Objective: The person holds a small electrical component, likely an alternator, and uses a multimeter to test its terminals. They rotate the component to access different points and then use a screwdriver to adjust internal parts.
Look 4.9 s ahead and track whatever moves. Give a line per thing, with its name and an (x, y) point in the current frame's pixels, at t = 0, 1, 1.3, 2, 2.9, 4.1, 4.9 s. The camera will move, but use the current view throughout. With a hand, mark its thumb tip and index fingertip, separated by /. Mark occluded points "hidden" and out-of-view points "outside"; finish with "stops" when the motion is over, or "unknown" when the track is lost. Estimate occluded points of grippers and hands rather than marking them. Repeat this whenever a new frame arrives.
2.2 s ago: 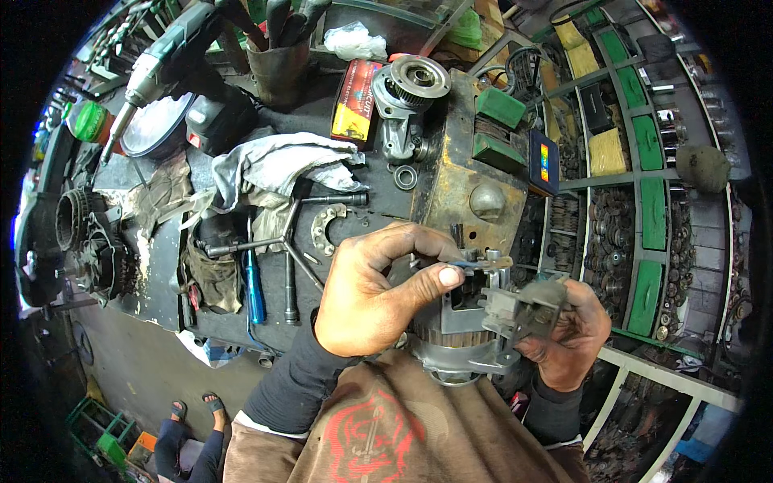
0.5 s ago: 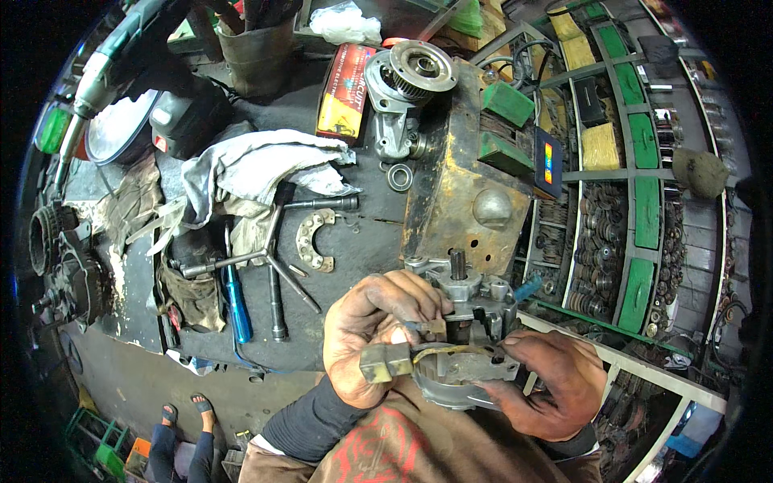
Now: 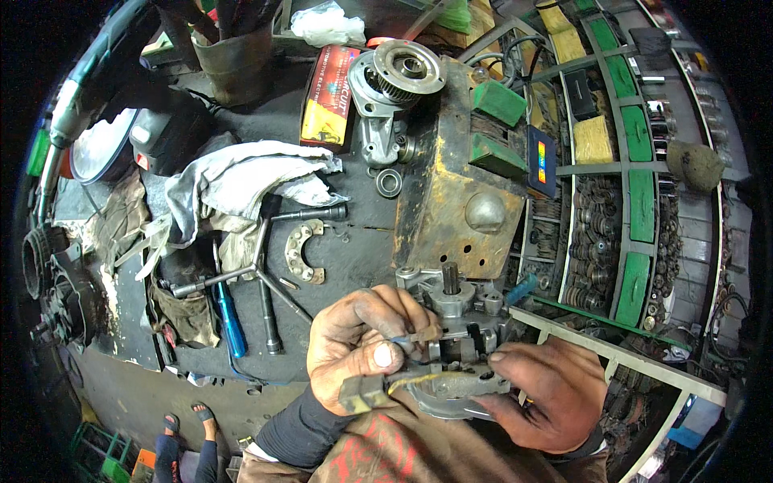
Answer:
left hand: (385, 356)/(393, 348) (365, 387)/(377, 371) (374, 384)/(382, 365) (409, 341)/(395, 341) (411, 371)/(408, 348) (450, 362)/(460, 334) (438, 397)/(440, 332)
right hand: (482, 398)/(494, 363) (471, 416)/(489, 378) (472, 415)/(495, 372) (484, 402)/(496, 373) (485, 423)/(524, 392) (477, 423)/(510, 383) (479, 409)/(496, 371)

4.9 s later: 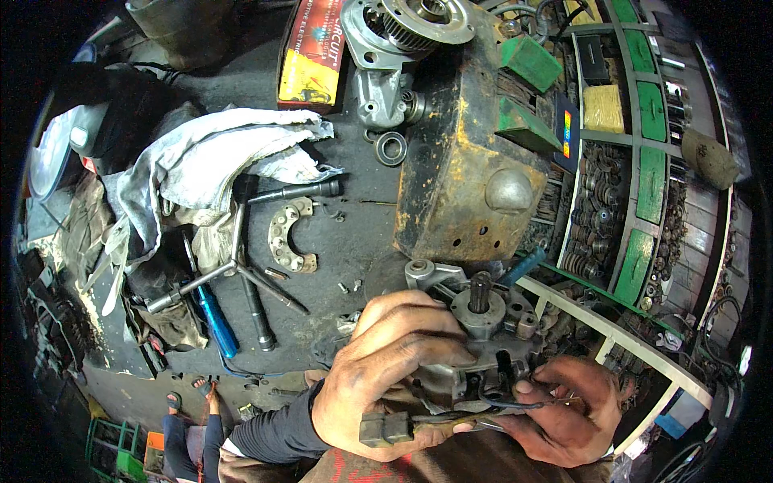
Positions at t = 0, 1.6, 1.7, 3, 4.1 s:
gray brush holder with wires and plug: (493, 408) (485, 419) (485, 419) (503, 428) (504, 440)
left hand: (456, 422)/(462, 353) (430, 465)/(405, 434) (431, 470)/(401, 437) (479, 397)/(468, 365) (431, 410)/(460, 382)
right hand: (494, 421)/(517, 392) (496, 432)/(516, 419) (498, 436)/(518, 422) (539, 452)/(531, 440) (531, 446)/(533, 439)

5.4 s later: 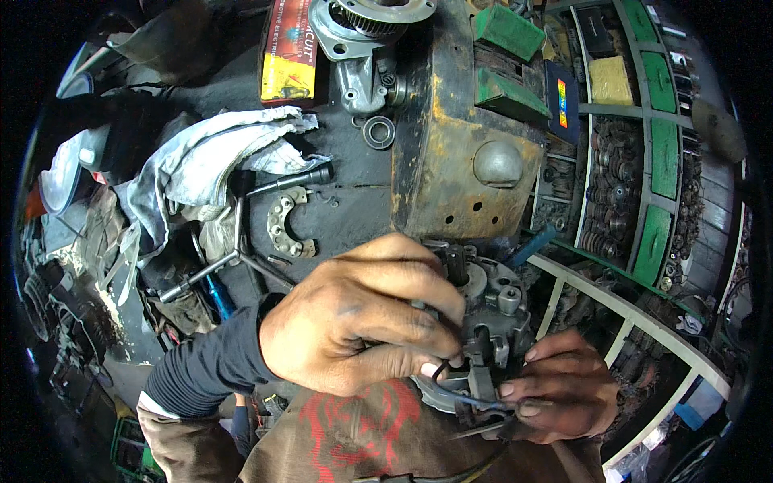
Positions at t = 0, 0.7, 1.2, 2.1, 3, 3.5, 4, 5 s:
gray brush holder with wires and plug: (483, 401) (478, 390) (471, 387) (465, 391) (463, 398) (462, 395) (461, 392) (451, 389)
left hand: (427, 371)/(445, 350) (436, 380)/(446, 355) (433, 385)/(445, 361) (429, 388)/(442, 366) (427, 386)/(439, 369) (431, 375)/(438, 365) (408, 381)/(439, 344) (429, 415)/(418, 392)
right hand: (510, 422)/(511, 413) (480, 444)/(514, 412) (477, 428)/(499, 404) (481, 419)/(488, 400) (482, 421)/(489, 402) (477, 413)/(494, 387) (483, 407)/(495, 380) (482, 403)/(480, 368)

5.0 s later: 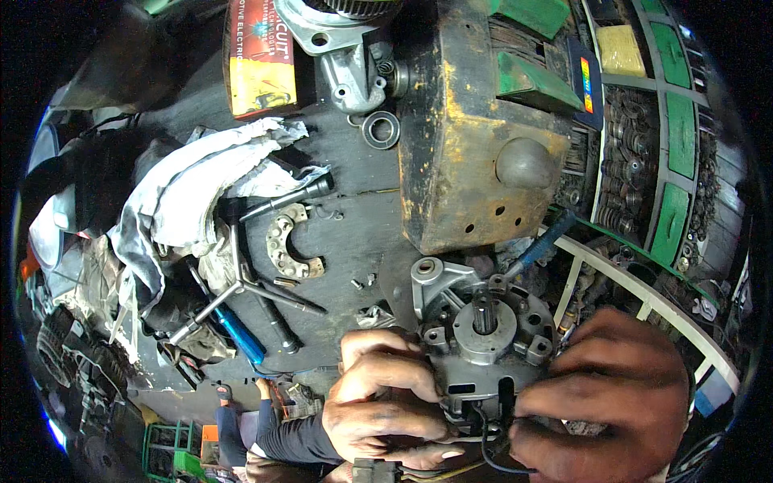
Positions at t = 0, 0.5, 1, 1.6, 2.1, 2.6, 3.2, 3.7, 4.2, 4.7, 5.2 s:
gray brush holder with wires and plug: (476, 431) (476, 431) (473, 426) (473, 432) (475, 431) (475, 433) (477, 429) (486, 415) (488, 420) (487, 415) (486, 410)
left hand: (454, 444)/(443, 429) (456, 453)/(443, 429) (442, 462)/(423, 436) (462, 458)/(447, 428) (453, 444)/(444, 425) (453, 446)/(449, 426) (452, 457)/(439, 409) (464, 447)/(447, 392) (438, 440)/(420, 399) (444, 427)/(421, 401) (452, 415)/(419, 403)
right hand: (506, 451)/(507, 426) (524, 448)/(529, 429) (527, 410)/(529, 398) (517, 447)/(506, 406) (509, 466)/(505, 404) (516, 423)/(513, 411) (532, 428)/(480, 409) (536, 452)/(523, 393) (507, 435)/(545, 364) (507, 428)/(528, 401) (505, 421)/(537, 404)

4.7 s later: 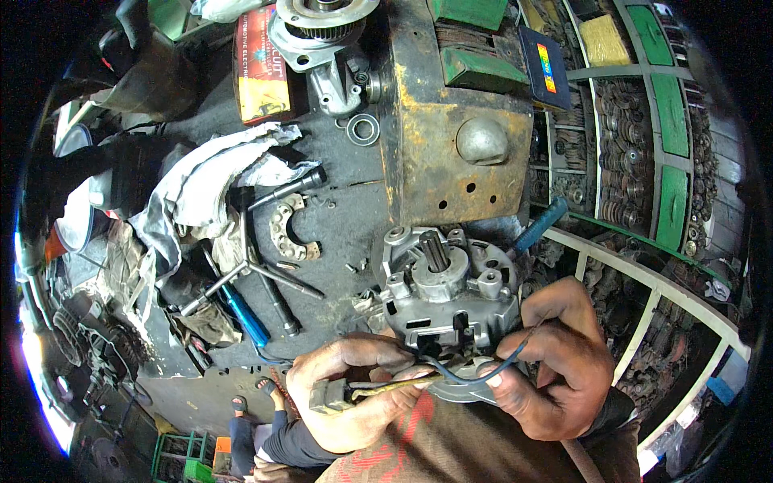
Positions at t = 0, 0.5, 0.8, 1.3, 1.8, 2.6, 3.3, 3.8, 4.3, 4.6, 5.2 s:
gray brush holder with wires and plug: (459, 371) (457, 364) (456, 365) (466, 372) (471, 373) (478, 369) (481, 377) (457, 380) (460, 395) (457, 402) (473, 392)
left hand: (418, 386)/(394, 357) (426, 375)/(391, 358) (424, 379)/(386, 362) (424, 388)/(398, 367) (431, 406)/(410, 368) (440, 389)/(448, 333) (439, 390)/(446, 348) (422, 402)/(424, 324) (449, 421)/(439, 392) (447, 423)/(411, 410) (456, 411)/(461, 365)
right hand: (480, 385)/(500, 354) (477, 377)/(506, 353) (475, 380)/(501, 353) (482, 383)/(505, 350) (492, 385)/(515, 354) (491, 386)/(514, 353) (489, 388)/(511, 358) (469, 411)/(497, 392) (474, 402)/(494, 395) (471, 402)/(490, 392) (474, 430)/(494, 394)

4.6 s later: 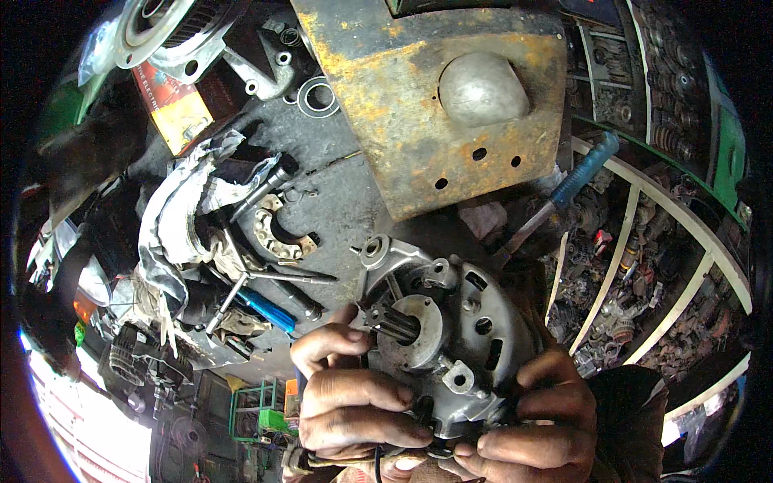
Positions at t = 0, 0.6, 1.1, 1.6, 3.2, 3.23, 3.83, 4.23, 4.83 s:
gray brush holder with wires and plug: (435, 449) (453, 443) (446, 424) (446, 411) (442, 402) (443, 404) (440, 397) stops
left hand: (422, 467)/(394, 447) (434, 455)/(436, 426) (426, 426)/(392, 396) (415, 409)/(393, 396) (421, 407)/(391, 371) (423, 408)/(389, 371) (438, 401)/(374, 363) (424, 407)/(378, 363) (422, 401)/(386, 377)
right hand: (450, 449)/(461, 457) (452, 469)/(474, 448) (465, 448)/(483, 428) (465, 438)/(497, 416) (470, 425)/(500, 408) (470, 424)/(500, 409) (469, 418)/(499, 405) (473, 412)/(500, 406) (469, 418)/(496, 411)

